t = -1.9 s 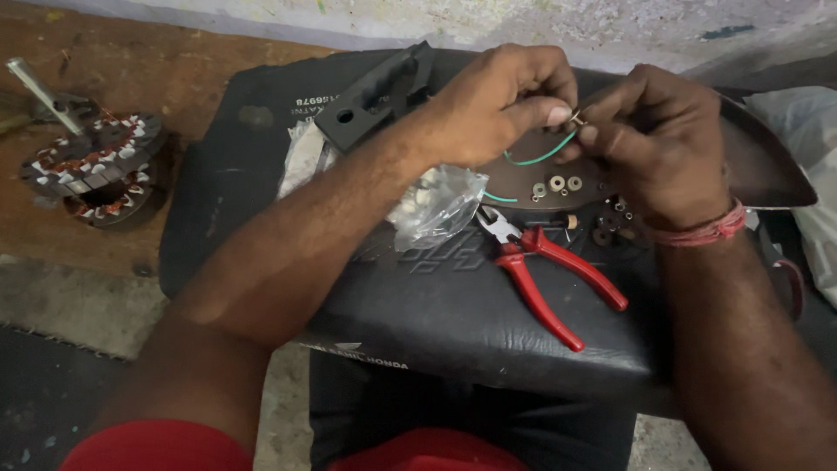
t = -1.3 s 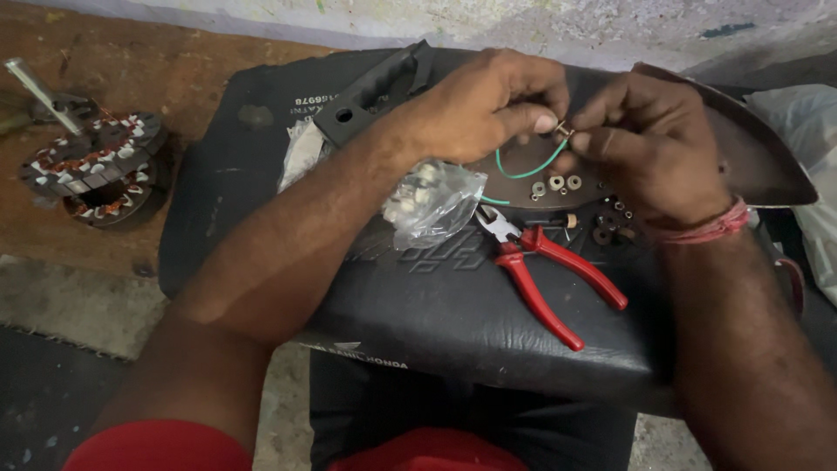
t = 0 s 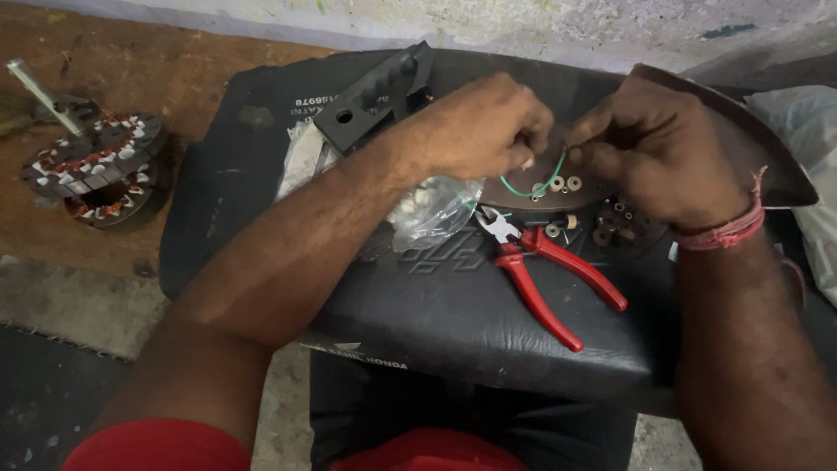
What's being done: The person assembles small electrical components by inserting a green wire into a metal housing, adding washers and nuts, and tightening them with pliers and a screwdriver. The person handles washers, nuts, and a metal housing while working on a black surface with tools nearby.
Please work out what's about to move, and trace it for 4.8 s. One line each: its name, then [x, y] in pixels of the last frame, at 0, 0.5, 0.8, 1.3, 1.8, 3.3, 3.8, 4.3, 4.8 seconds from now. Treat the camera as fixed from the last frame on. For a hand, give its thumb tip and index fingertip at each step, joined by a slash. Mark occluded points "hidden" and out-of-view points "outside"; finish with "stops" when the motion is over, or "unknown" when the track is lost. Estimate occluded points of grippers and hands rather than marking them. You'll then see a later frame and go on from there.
green wire: [519, 194] [445, 87] [443, 79] [464, 192] [441, 65] [443, 73] [513, 153] [517, 145] [437, 100]
short metal screw: [530, 162] [522, 176] [517, 184] hidden hidden hidden hidden hidden hidden
long thin metal bolt: hidden hidden hidden hidden hidden hidden [605, 102] [566, 105] [566, 107]
left hand: [524, 156]/[531, 152] [572, 138]/[558, 102] [561, 124]/[557, 85] [539, 84]/[537, 65] [542, 106]/[546, 85] [547, 126]/[547, 112] [554, 107]/[543, 105] stops
right hand: [577, 154]/[580, 139] [582, 112]/[605, 108] [588, 107]/[608, 105] [538, 178]/[544, 162] [506, 214]/[491, 201] [503, 226]/[501, 222] [600, 116]/[605, 106] [567, 124]/[582, 108] [566, 125]/[581, 112]

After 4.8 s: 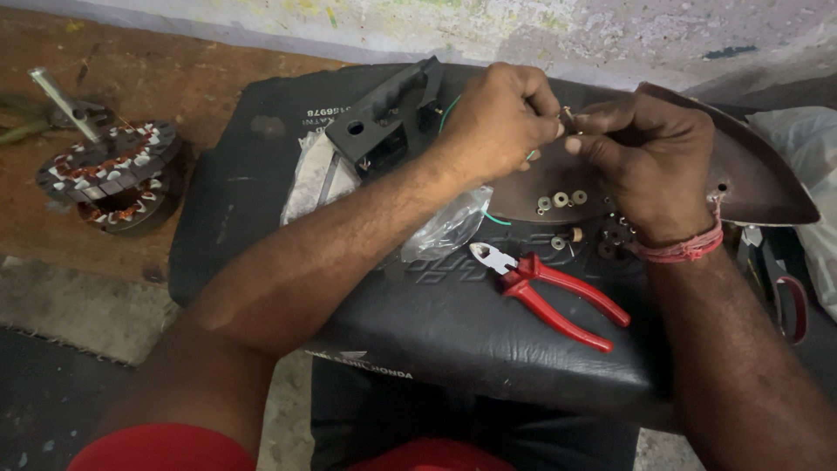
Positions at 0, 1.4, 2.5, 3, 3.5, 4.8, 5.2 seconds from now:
green wire: [447, 113] [449, 88] [454, 82] [450, 91] [452, 80] [460, 72] [538, 138]
long thin metal bolt: [573, 122] [583, 116] [584, 119] [580, 122] [582, 119] [589, 111] [591, 108]
left hand: [556, 122]/[547, 122] [564, 115]/[565, 111] [565, 128]/[565, 113] [557, 123]/[564, 115] [558, 122]/[565, 117] [567, 112]/[569, 101] [573, 98]/[572, 104]
right hand: [573, 139]/[587, 127] [577, 135]/[596, 133] [582, 130]/[597, 127] [578, 131]/[596, 140] [581, 133]/[597, 135] [584, 130]/[598, 110] [591, 125]/[601, 121]

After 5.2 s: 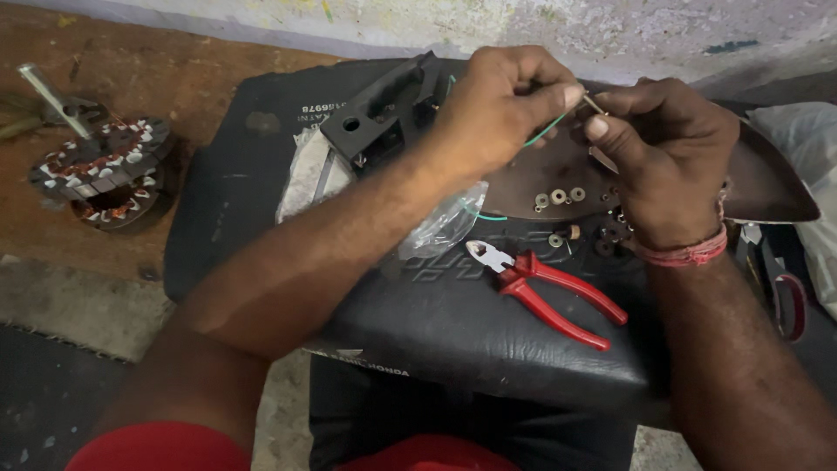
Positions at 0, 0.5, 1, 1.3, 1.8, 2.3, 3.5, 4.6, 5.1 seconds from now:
green wire: [539, 135] [434, 103] [436, 107] [435, 110] [437, 107] [434, 108] [532, 148] [528, 156] [436, 102]
long thin metal bolt: [592, 105] [595, 104] [602, 101] [595, 104] [595, 106] [594, 105] [590, 112] [586, 132] [583, 130]
left hand: [574, 94]/[573, 100] [575, 104]/[587, 90] [581, 100]/[594, 78] [583, 106]/[595, 89] [585, 101]/[596, 86] [578, 99]/[591, 83] [575, 103]/[590, 65] [579, 119]/[579, 121] [570, 127]/[571, 126]
right hand: [593, 122]/[603, 118] [602, 111]/[601, 124] [639, 98]/[603, 111] [603, 109]/[602, 124] [618, 102]/[588, 132] [598, 121]/[600, 115] [600, 123]/[600, 128] [591, 151]/[600, 93] [587, 147]/[595, 117]

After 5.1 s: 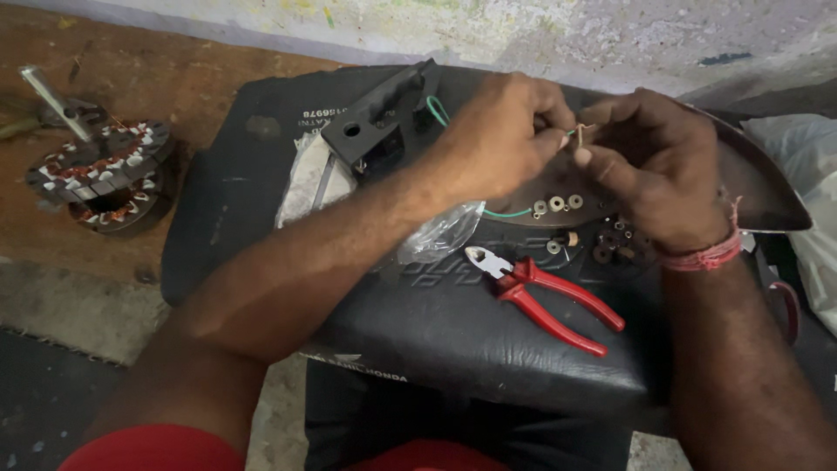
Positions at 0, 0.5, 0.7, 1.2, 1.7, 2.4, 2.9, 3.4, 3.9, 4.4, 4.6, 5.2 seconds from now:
green wire: [435, 107] [445, 87] [445, 85] [445, 86] [461, 81] [456, 76] [454, 72] [466, 67] [500, 207] [492, 217] [493, 218] [479, 183]
red-handled pliers: [536, 292] [536, 292] [536, 292] [536, 292] [536, 292] [528, 288] [631, 186] [592, 176] [595, 177] [600, 177] [600, 180] [577, 234]
long thin metal bolt: [579, 136] [580, 130] [579, 132] [580, 117] [580, 122] [573, 100] [566, 85] [576, 85] [583, 99] [590, 102] [590, 106] [563, 80]
left hand: [567, 134]/[568, 132] [560, 129]/[564, 125] [560, 133]/[564, 128] [554, 118]/[561, 109] [576, 124]/[569, 115] [557, 115]/[568, 89] [559, 88]/[554, 85] [570, 92]/[565, 77] [580, 105]/[576, 94] [584, 108]/[581, 93] [585, 112]/[585, 94] [550, 82]/[547, 69]
right hand: [584, 153]/[591, 124] [582, 141]/[586, 124] [586, 134]/[595, 126] [586, 129]/[596, 114] [591, 121]/[602, 132] [532, 341]/[542, 294] [601, 218]/[595, 195] [589, 223]/[570, 195] [584, 213]/[571, 196] [565, 217]/[576, 216] [562, 217]/[578, 220] [578, 281]/[554, 270]

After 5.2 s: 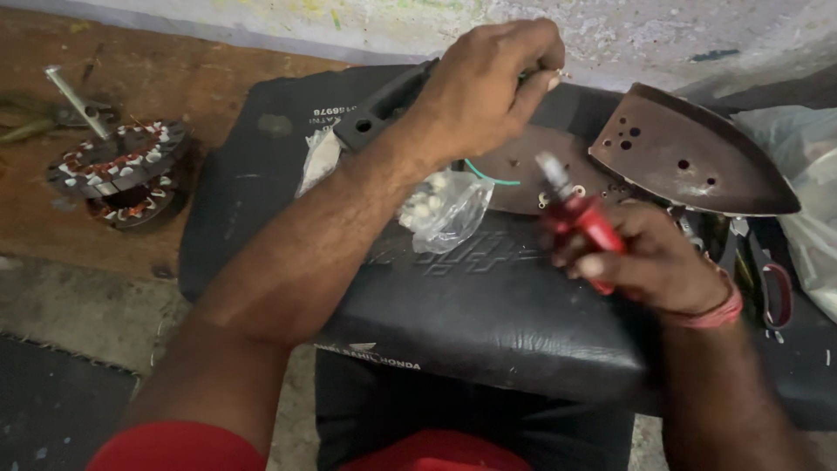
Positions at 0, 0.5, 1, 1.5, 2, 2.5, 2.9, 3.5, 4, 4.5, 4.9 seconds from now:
green wire: [484, 175] [495, 172] [515, 179] [504, 189] [490, 202] [484, 76] [503, 197] [487, 78] [477, 94] [509, 169] [488, 172]
red-handled pliers: [579, 220] [525, 249] [531, 254] stops
long thin metal bolt: [562, 75] [566, 100] [570, 116] [567, 115] [577, 126] [572, 123] [576, 127] [581, 128] [582, 134] [559, 92] hidden
left hand: [550, 77]/[547, 65] [553, 101]/[547, 90] [560, 116]/[554, 105] [557, 117]/[550, 105] [566, 126]/[563, 113] [562, 124]/[557, 114] [565, 127]/[566, 117] [569, 126]/[564, 117] [578, 136]/[567, 126] [547, 101]/[557, 74] [550, 102]/[555, 92]
right hand: [582, 265]/[558, 257] [533, 292]/[535, 256] [588, 126]/[591, 116] [574, 125]/[585, 133] [592, 120]/[587, 126] [585, 131]/[593, 138] [594, 129]/[593, 152] [625, 107]/[638, 90] [598, 131]/[608, 141] [633, 160]/[689, 78] [556, 209]/[548, 183]

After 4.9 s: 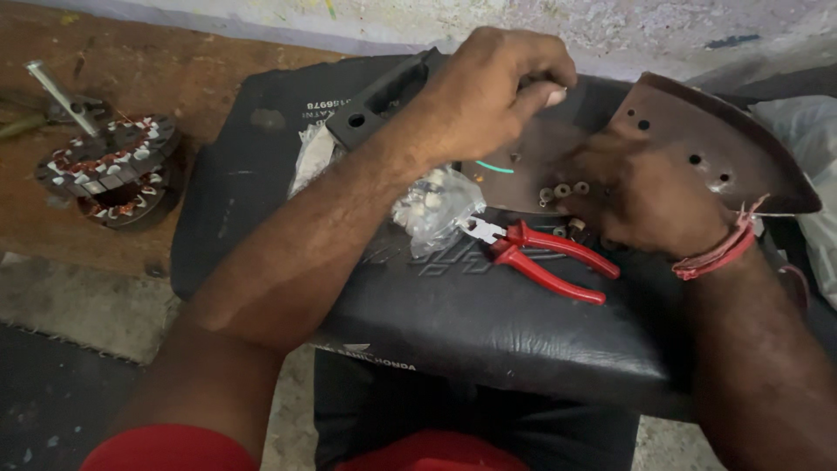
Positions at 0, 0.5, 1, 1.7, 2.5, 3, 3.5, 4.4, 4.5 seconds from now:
green wire: [493, 166] [511, 166] [516, 174] [465, 95] [471, 92] [475, 88] [517, 168] [490, 178] [491, 179]
brown metal iron housing: [713, 150] [713, 150] [713, 150] [713, 150] [713, 150] [713, 150] [688, 132] [689, 83] [689, 84]
long thin metal bolt: hidden hidden hidden [600, 120] [619, 120] [594, 106] [577, 99] hidden hidden
white ceramic washer: [581, 188] [581, 188] [590, 166] [605, 128] [620, 117] [592, 104] [573, 85] hidden hidden
left hand: [561, 91]/[567, 80] [564, 106]/[566, 97] [565, 115]/[571, 105] [589, 122]/[596, 113] [609, 142]/[618, 116] [585, 113]/[582, 99] [572, 88]/[562, 85] [563, 85]/[561, 76] [564, 85]/[565, 76]
right hand: [565, 205]/[557, 178] [595, 179]/[583, 152] [580, 200]/[571, 178] [607, 146]/[615, 137] [621, 128]/[650, 109] [613, 154]/[626, 109] [652, 208]/[693, 80] [582, 192]/[721, 16] [581, 192]/[720, 14]

